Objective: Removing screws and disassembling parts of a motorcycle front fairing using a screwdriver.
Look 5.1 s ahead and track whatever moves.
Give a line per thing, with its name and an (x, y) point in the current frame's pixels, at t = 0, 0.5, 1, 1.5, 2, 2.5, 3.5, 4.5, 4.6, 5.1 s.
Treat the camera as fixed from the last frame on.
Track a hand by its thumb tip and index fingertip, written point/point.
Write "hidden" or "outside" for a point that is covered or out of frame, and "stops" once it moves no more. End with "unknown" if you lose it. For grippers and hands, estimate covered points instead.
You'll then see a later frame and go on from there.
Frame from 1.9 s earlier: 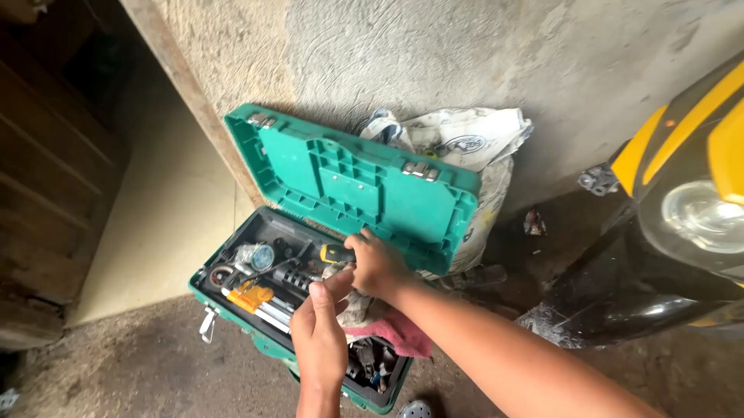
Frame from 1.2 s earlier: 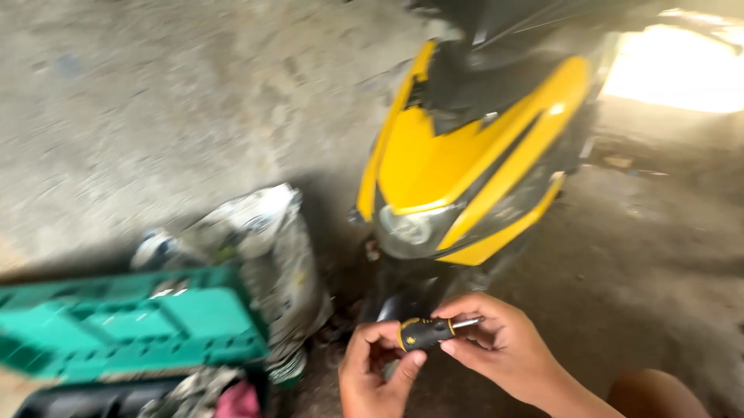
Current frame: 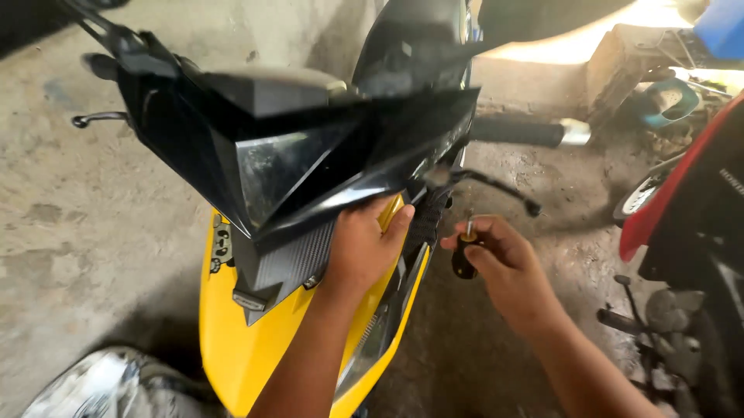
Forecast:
stubby black and yellow screwdriver: (465, 252) (501, 246) (484, 241) (441, 209) (443, 201) (444, 196) (439, 223) outside outside outside
left hand: (410, 207)/(402, 185) (431, 192)/(420, 204) (417, 182)/(423, 184) (408, 157)/(423, 175) (395, 147)/(427, 164) (406, 133)/(416, 156) (432, 224)/(427, 205) outside outside outside
right hand: (471, 247)/(462, 232) (505, 238)/(484, 221) (484, 230)/(467, 216) (446, 197)/(433, 180) (458, 187)/(435, 181) (457, 183)/(436, 170) (449, 233)/(430, 218) outside outside outside

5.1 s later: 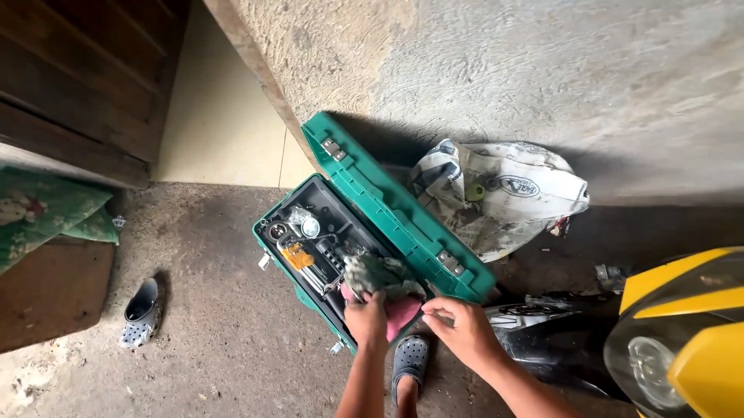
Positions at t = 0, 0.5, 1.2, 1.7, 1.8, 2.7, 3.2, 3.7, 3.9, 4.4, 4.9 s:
stubby black and yellow screwdriver: (356, 326) (329, 307) (316, 260) (336, 268) (340, 274) (367, 298) hidden hidden hidden (394, 347) (394, 347)
long black-handled screwdriver: hidden hidden hidden hidden hidden (407, 297) (449, 341) (485, 377) (481, 376) (464, 397) outside
pink rag: (398, 311) (363, 283) (357, 261) (368, 283) stops
grey floral cloth: (378, 276) (348, 244) stops
left hand: (380, 293)/(371, 293) (338, 309)/(333, 313) (335, 250)/(324, 256) (351, 265)/(349, 264) (352, 270)/(353, 268) (378, 296)/(374, 288) (384, 306)/(374, 300) (406, 319)/(391, 297) (411, 325)/(388, 296) (457, 395)/(463, 392) (479, 417)/(478, 409)
right hand: (426, 319)/(425, 310) (408, 306)/(410, 295) (421, 283)/(412, 276) (386, 299)/(383, 285) (385, 297)/(384, 282) (405, 296)/(402, 289) (413, 288)/(409, 279) (478, 385)/(485, 390) (472, 382)/(477, 391) (467, 412)/(461, 395) outside

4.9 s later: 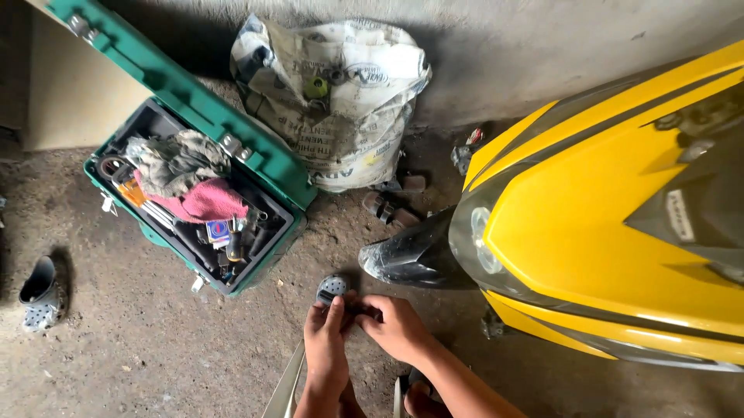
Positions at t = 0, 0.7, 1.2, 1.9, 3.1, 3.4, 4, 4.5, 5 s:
long black-handled screwdriver: (343, 304) (327, 283) (343, 294) (246, 269) (202, 201) (202, 200) (192, 179) (194, 263) (232, 356)
left hand: (335, 301)/(339, 296) (312, 282)/(305, 272) (323, 294)/(317, 284) (263, 272)/(239, 256) (199, 205)/(201, 174) (201, 206)/(198, 170) (204, 182)/(183, 151) (200, 237)/(178, 214) (214, 344)/(200, 329)
right hand: (359, 319)/(357, 306) (373, 287)/(366, 280) (388, 292)/(381, 280) (340, 228)/(344, 225) (357, 235)/(361, 236) (357, 234)/(362, 235) (366, 238)/(370, 241) (330, 237)/(334, 232) (282, 387)/(293, 381)

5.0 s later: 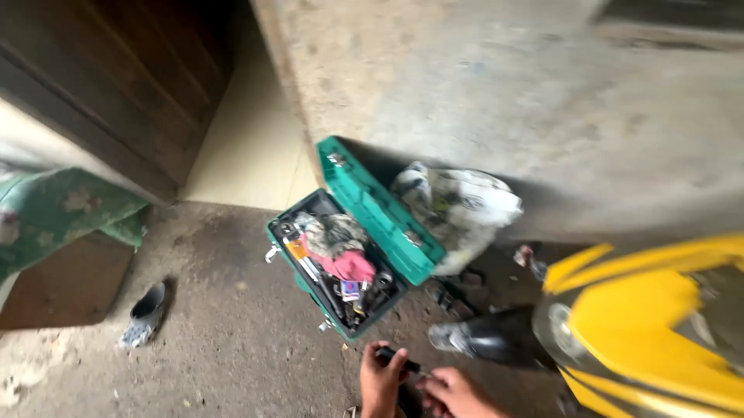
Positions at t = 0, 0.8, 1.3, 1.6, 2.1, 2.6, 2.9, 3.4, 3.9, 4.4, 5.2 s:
long black-handled screwdriver: (401, 362) outside outside outside outside outside outside outside outside outside hidden
left hand: (400, 351)/(387, 345) outside outside outside outside outside outside outside outside outside outside
right hand: (425, 383)/(425, 385) outside outside outside outside outside outside outside outside outside outside

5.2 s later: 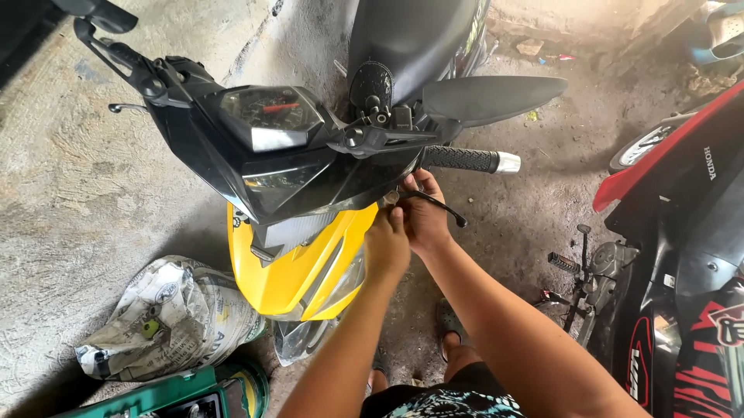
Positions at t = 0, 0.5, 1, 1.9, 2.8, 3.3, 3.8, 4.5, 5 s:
left hand: (399, 208)/(396, 208) (396, 205)/(402, 213) (397, 221)/(390, 218) (390, 209)/(402, 236) (407, 223)/(394, 225) (402, 231)/(386, 227) (399, 232)/(391, 228) (384, 215)/(392, 220) (406, 232)/(397, 221)
right hand: (408, 176)/(410, 172) (403, 181)/(404, 162) (409, 175)/(408, 159) (402, 177)/(400, 163) (410, 173)/(402, 179) (405, 180)/(402, 186) (406, 180)/(402, 186) (409, 175)/(401, 178) (406, 174)/(401, 178)

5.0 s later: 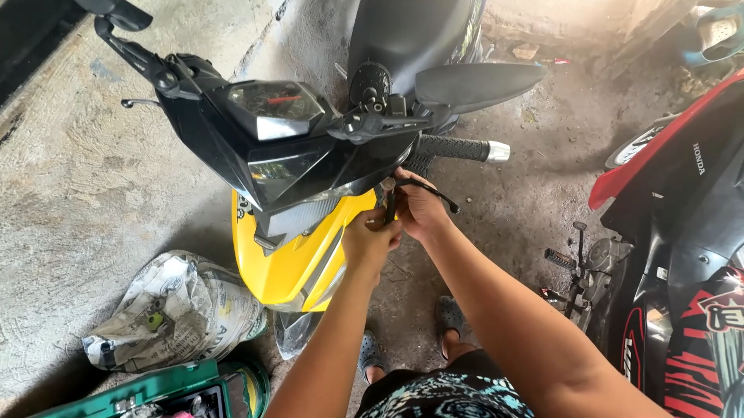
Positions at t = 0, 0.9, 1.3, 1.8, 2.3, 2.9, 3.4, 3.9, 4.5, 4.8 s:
left hand: (399, 224)/(391, 214) (392, 222)/(391, 214) (396, 222)/(390, 214) (392, 222)/(388, 218) (381, 219)/(386, 218) (377, 218)/(386, 227) (374, 212)/(382, 220) (390, 220)/(379, 215) (386, 222)/(383, 220) (375, 223)/(381, 226)

